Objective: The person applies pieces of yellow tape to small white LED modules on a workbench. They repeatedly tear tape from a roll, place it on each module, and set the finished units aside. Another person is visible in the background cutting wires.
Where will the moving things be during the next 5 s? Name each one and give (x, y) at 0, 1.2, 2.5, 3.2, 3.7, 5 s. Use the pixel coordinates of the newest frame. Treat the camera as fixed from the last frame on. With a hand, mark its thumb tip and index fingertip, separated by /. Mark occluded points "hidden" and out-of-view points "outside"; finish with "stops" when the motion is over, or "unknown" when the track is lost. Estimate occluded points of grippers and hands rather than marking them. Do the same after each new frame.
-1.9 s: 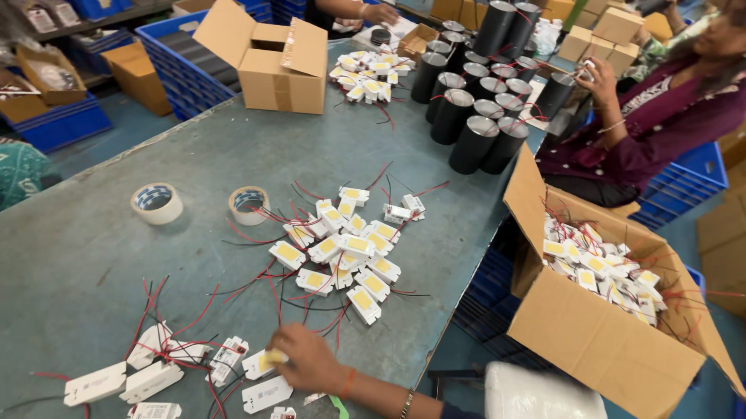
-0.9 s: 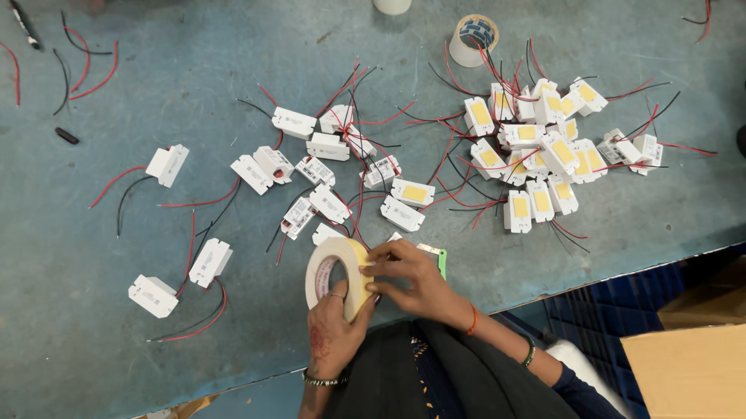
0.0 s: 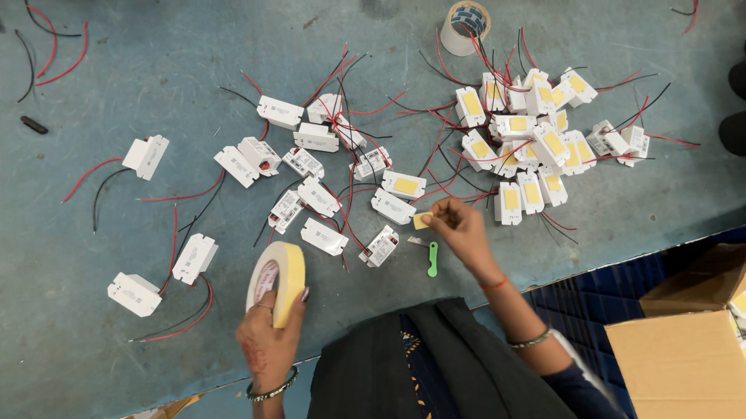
yellow double-sided tape roll: (276, 283) (285, 277) (297, 271) (272, 286) (266, 297) (277, 280)
piece of yellow tape: (422, 220) (398, 210) (385, 216) stops
piece of yellow tape: hidden hidden hidden (377, 221) (314, 246) hidden
left hand: (304, 298)/(287, 298) (309, 288)/(293, 287) (341, 296)/(315, 273) (315, 299)/(294, 286) (299, 305)/(281, 301) (316, 296)/(281, 269)
right hand: (427, 216)/(432, 214) (391, 212)/(420, 198) (340, 284)/(344, 273) (378, 223)/(374, 217) (318, 241)/(307, 240) (301, 275)/(287, 266)

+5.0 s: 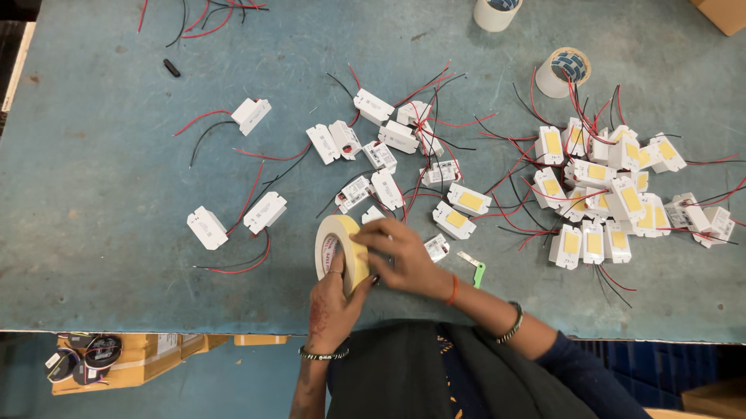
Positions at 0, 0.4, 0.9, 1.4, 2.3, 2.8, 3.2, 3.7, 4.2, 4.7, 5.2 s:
yellow double-sided tape roll: (342, 253) (339, 256) (356, 254) (327, 256) (322, 261) (346, 244) (347, 237) (353, 240) (352, 237) (357, 228) (356, 229)
piece of yellow tape: hidden hidden hidden (409, 236) (390, 186) stops
left hand: (372, 277)/(346, 244) (383, 285)/(357, 253) (395, 279)/(369, 248) (366, 277)/(348, 255) (353, 280)/(340, 262) (364, 279)/(345, 240) (373, 271)/(352, 229) (383, 275)/(363, 230) (386, 272)/(362, 229) (395, 268)/(367, 226) (396, 271)/(372, 235)
right hand: (366, 253)/(357, 241) (370, 269)/(368, 259) (388, 270)/(390, 256) (420, 238)/(412, 227) (386, 189)/(355, 152) (379, 176)/(376, 144) (382, 248)/(372, 238) (384, 263)/(387, 251) (392, 262)/(383, 249) (401, 260)/(402, 242) (408, 263)/(412, 256)

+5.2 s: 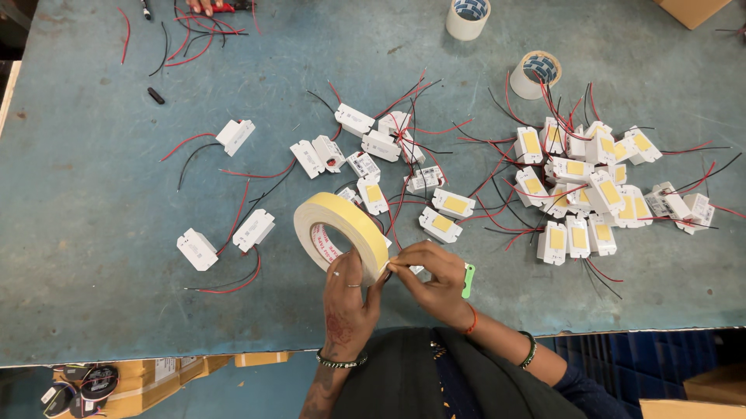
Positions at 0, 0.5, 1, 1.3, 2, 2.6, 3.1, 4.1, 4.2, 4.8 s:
yellow double-sided tape roll: (340, 236) (336, 240) (338, 247) (339, 245) (335, 246) (371, 257) (370, 262) (363, 259) (358, 258) (342, 280)
left hand: (382, 275)/(355, 241) (379, 277)/(354, 251) (382, 280)/(362, 259) (382, 280)/(362, 258) (380, 278)/(360, 255) (386, 285)/(384, 259) (385, 285)/(382, 266) (386, 284)/(378, 263) stops
right hand: (393, 266)/(395, 258) (387, 274)/(398, 270) (392, 282)/(406, 272) (387, 286)/(397, 275) (390, 280)/(394, 268) (402, 288)/(397, 248) (405, 290)/(397, 250) (400, 293)/(395, 249) (402, 287)/(405, 248) (411, 283)/(410, 268)

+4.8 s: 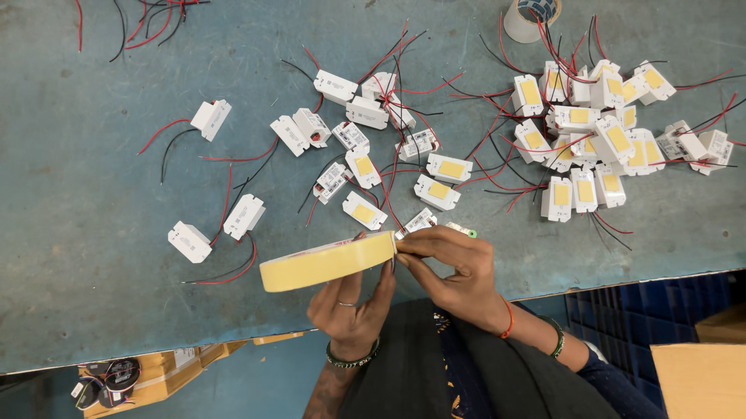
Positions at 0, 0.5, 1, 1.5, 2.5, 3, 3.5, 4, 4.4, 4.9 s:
yellow double-sided tape roll: (328, 261) (333, 249) (343, 245) (363, 253) (393, 248) (334, 250) (324, 245) (326, 244) (325, 242) (323, 238)
white LED module with wires: (367, 113) (367, 113) (367, 113) (367, 113) (367, 113) (367, 113) (367, 113) (356, 97) (362, 90) (372, 76)
piece of yellow tape: hidden hidden hidden hidden (412, 244) (471, 159) (370, 108) (369, 103) hidden hidden
left hand: (386, 255)/(361, 241) (385, 265)/(359, 246) (380, 261)/(367, 242) (387, 262)/(383, 247) (409, 271)/(396, 238) (349, 261)/(331, 239) (366, 254)/(339, 237) (367, 253)/(341, 235) (366, 251)/(340, 233) (364, 248)/(339, 229)
right hand: (403, 256)/(401, 241) (405, 257)/(404, 251) (413, 256)/(391, 250) (408, 264)/(407, 261) (420, 245)/(424, 236) (476, 163)/(484, 156) (379, 110)/(388, 109) (377, 109)/(381, 107) (379, 102)/(388, 102) (384, 86)/(395, 83)

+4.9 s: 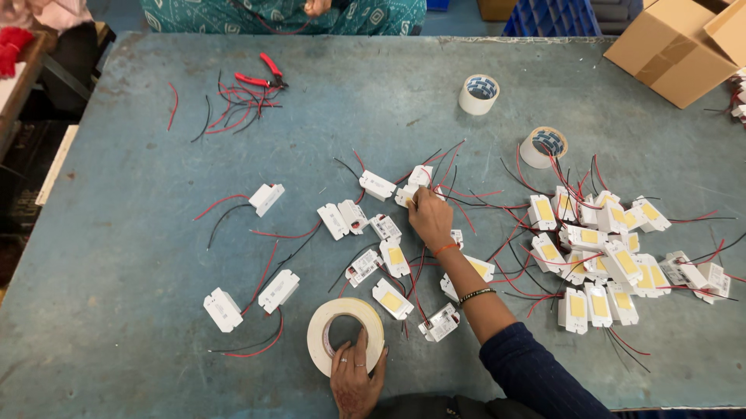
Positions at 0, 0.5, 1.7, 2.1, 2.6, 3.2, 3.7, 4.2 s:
yellow double-sided tape roll: (345, 336) (347, 335) (348, 330) (341, 324) (387, 322) (382, 323) (343, 341) (342, 335)
white LED module with wires: (407, 196) (410, 194) (426, 191) (428, 197) stops
piece of yellow tape: hidden hidden hidden hidden hidden (463, 331) (411, 199) (380, 175)
left hand: (384, 350)/(362, 328) (387, 348)/(363, 327) (386, 342)/(364, 322) (370, 337)/(339, 313) (431, 353)/(401, 316) (421, 344)/(389, 313) (383, 350)/(358, 337) (380, 346)/(359, 332)
right hand: (409, 201)/(418, 201) (413, 204)/(420, 181) (438, 188)/(418, 181) (431, 223)/(424, 212) (432, 353)/(434, 342) (475, 325)/(480, 321) (417, 194)/(422, 190) (385, 171)/(390, 172)

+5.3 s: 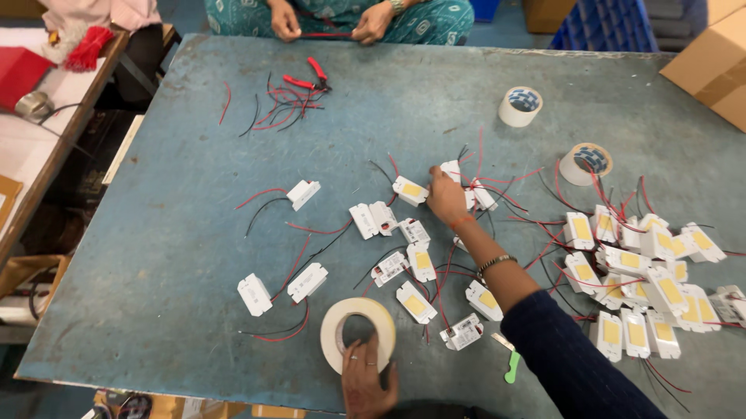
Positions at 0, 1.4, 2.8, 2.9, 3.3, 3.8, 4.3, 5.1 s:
yellow double-sided tape roll: (357, 335) (412, 333) (374, 331) (364, 323) (341, 329) stops
white LED module with wires: (415, 301) (415, 301) (415, 301) (415, 301) (415, 301) (431, 306) (414, 275) hidden
white LED module with wires: (421, 262) (421, 262) (421, 262) (421, 262) (427, 259) (450, 234) (474, 208) hidden
left hand: (390, 361)/(371, 332) (435, 373)/(417, 336) (411, 364)/(390, 346) (401, 355)/(382, 340) (412, 343)/(399, 310) (433, 329)/(435, 298) (404, 265)/(414, 262) (604, 300)/(617, 266)
right hand: (431, 184)/(433, 172) (450, 353)/(454, 345) (434, 323)/(429, 305) (445, 298)/(443, 283) (419, 269)/(424, 239) (465, 211)/(469, 188) (470, 213)/(474, 193) outside

